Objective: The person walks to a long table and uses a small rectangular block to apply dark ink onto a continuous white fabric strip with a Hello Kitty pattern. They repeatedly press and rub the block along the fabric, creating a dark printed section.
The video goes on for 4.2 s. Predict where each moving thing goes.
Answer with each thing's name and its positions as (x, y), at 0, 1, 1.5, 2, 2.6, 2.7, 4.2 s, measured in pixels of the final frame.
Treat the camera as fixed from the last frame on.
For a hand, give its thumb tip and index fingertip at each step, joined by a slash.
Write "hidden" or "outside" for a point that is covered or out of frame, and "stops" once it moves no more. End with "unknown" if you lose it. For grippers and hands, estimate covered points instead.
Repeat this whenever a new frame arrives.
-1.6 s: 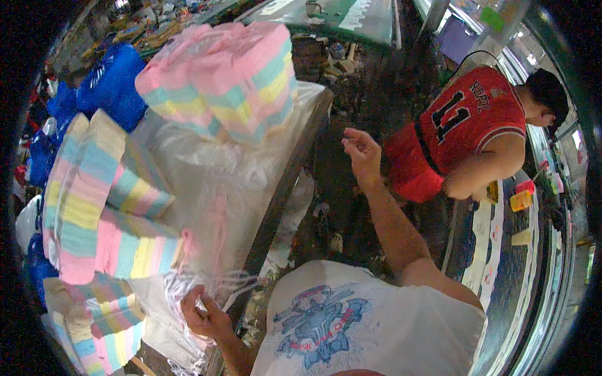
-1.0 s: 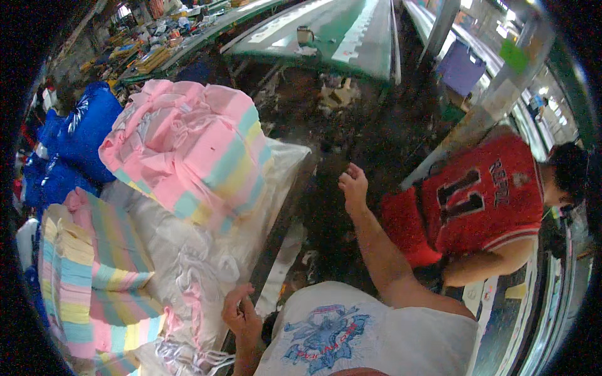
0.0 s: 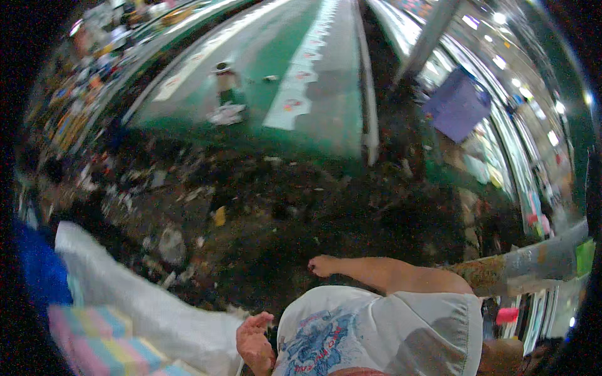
left hand: (264, 342)/(250, 316) (398, 159)/(395, 150) (458, 171)/(458, 165) (503, 207)/(504, 209) (527, 232)/(528, 235) (528, 234)/(530, 238) (547, 249)/(547, 249)
right hand: (314, 273)/(308, 268) (393, 224)/(389, 222) (431, 233)/(429, 232) (499, 241)/(499, 240) (524, 280)/(524, 281) (525, 284)/(525, 284) (544, 265)/(543, 264)

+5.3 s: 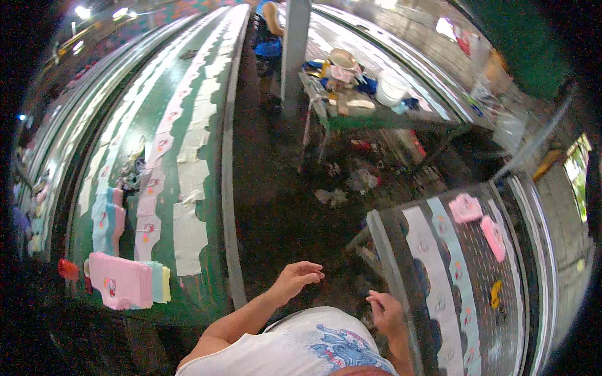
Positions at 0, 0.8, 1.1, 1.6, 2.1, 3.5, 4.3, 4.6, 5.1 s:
left hand: (318, 276)/(321, 269) (335, 172)/(337, 171) (347, 141)/(350, 143) (379, 133)/(382, 136) (436, 139)/(438, 142) (441, 115)/(438, 108) (446, 114)/(444, 110) (450, 73)/(439, 68) (436, 43)/(435, 37)
right hand: (373, 301)/(372, 291) (378, 155)/(376, 150) (377, 145)/(374, 140) (410, 157)/(410, 153) (460, 161)/(462, 156) (470, 123)/(467, 119) (442, 103)/(438, 102) (431, 92)/(427, 91) (417, 71)/(414, 69)

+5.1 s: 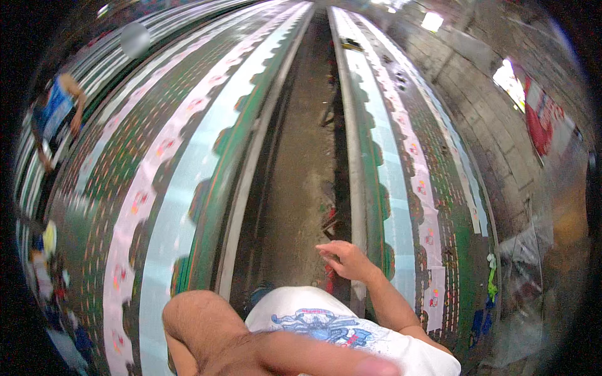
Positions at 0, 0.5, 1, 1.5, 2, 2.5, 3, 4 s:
right hand: (324, 260)/(316, 248) (334, 161)/(328, 151) (365, 116)/(364, 112) (364, 74)/(363, 72) (341, 46)/(339, 44) (359, 51)/(359, 50) (349, 48)/(349, 48) (338, 48)/(343, 50)

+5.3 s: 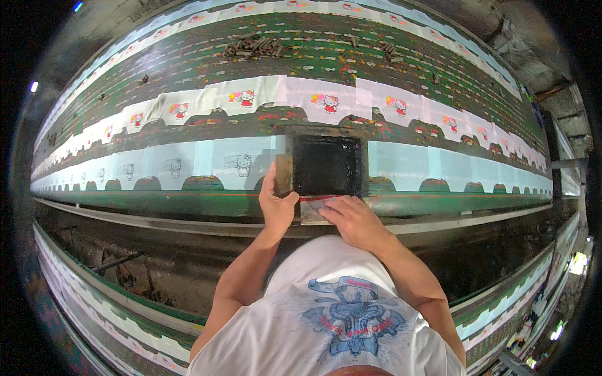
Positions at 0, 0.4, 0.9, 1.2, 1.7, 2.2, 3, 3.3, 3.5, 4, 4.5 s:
wooden screen-printing frame with black ink: (324, 173) (323, 174) (323, 177) (325, 173) (332, 177) (407, 180) (404, 178) (407, 178) (405, 179) (399, 174) (395, 172)
small silvery squeegee with red stripe: (320, 210) (325, 201) (319, 154) (322, 199) (328, 211) (400, 207) (399, 184) (397, 153) (396, 179) (387, 206) (387, 198)
left hand: (293, 192)/(276, 162) (297, 191)/(278, 164) (291, 187)/(277, 162) (294, 188)/(276, 160) (298, 191)/(278, 156) (374, 189)/(358, 158) (375, 183)/(360, 158) (374, 182)/(361, 157) (374, 185)/(361, 158) (367, 181)/(355, 153) (367, 177)/(356, 149)
right hand: (337, 222)/(324, 211) (346, 205)/(334, 196) (343, 164)/(325, 151) (337, 211)/(321, 197) (361, 219)/(367, 201) (423, 219)/(428, 202) (419, 188)/(409, 183) (415, 163)/(404, 151) (411, 187)/(402, 175) (403, 222)/(399, 208) (449, 227)/(452, 220)

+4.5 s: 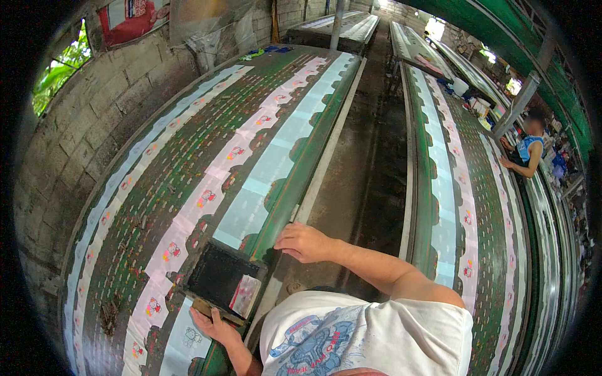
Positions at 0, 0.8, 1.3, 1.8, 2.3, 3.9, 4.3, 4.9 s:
wooden screen-printing frame with black ink: (222, 282) (232, 259) (256, 218) (252, 219) (256, 223) (267, 197) (283, 168) (281, 173)
small silvery squeegee with red stripe: (245, 295) (259, 276) (278, 234) (274, 233) (237, 216) (291, 217) (303, 185) (294, 180)
left hand: (216, 310)/(193, 305) (232, 288)/(200, 289) (254, 246)/(225, 249) (252, 244)/(225, 248) (249, 248)/(226, 249) (263, 232)/(235, 229) (282, 196)/(254, 195) (278, 193)/(254, 197)
right hand: (285, 255)/(278, 251) (290, 248)/(281, 245) (308, 207)/(300, 207) (285, 223)/(271, 225) (247, 200)/(236, 207) (310, 179)/(311, 179) (323, 155)/(321, 153) (301, 162)/(295, 168)

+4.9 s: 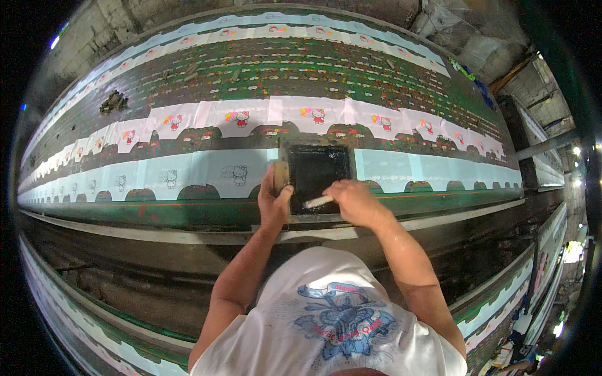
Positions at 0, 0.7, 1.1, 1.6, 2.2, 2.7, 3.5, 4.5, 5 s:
wooden screen-printing frame with black ink: (318, 181) (316, 180) (316, 183) (374, 181) (384, 184) (390, 183) (386, 178) (436, 182) (431, 181)
small silvery squeegee with red stripe: (321, 200) (314, 199) (315, 214) (378, 210) (390, 210) (389, 159) (390, 209) (437, 206) (437, 202)
left hand: (289, 191)/(272, 166) (286, 188)/(272, 165) (287, 195)/(270, 164) (348, 193)/(333, 164) (364, 195)/(346, 165) (363, 187)/(349, 164) (367, 191)/(351, 165) (414, 191)/(402, 165) (418, 190)/(402, 166)
right hand: (339, 201)/(329, 196) (334, 208)/(317, 196) (330, 226)/(328, 210) (401, 216)/(403, 204) (398, 219)/(394, 208) (404, 162)/(393, 156) (398, 224)/(394, 210) (455, 212)/(457, 201) (443, 210)/(438, 202)

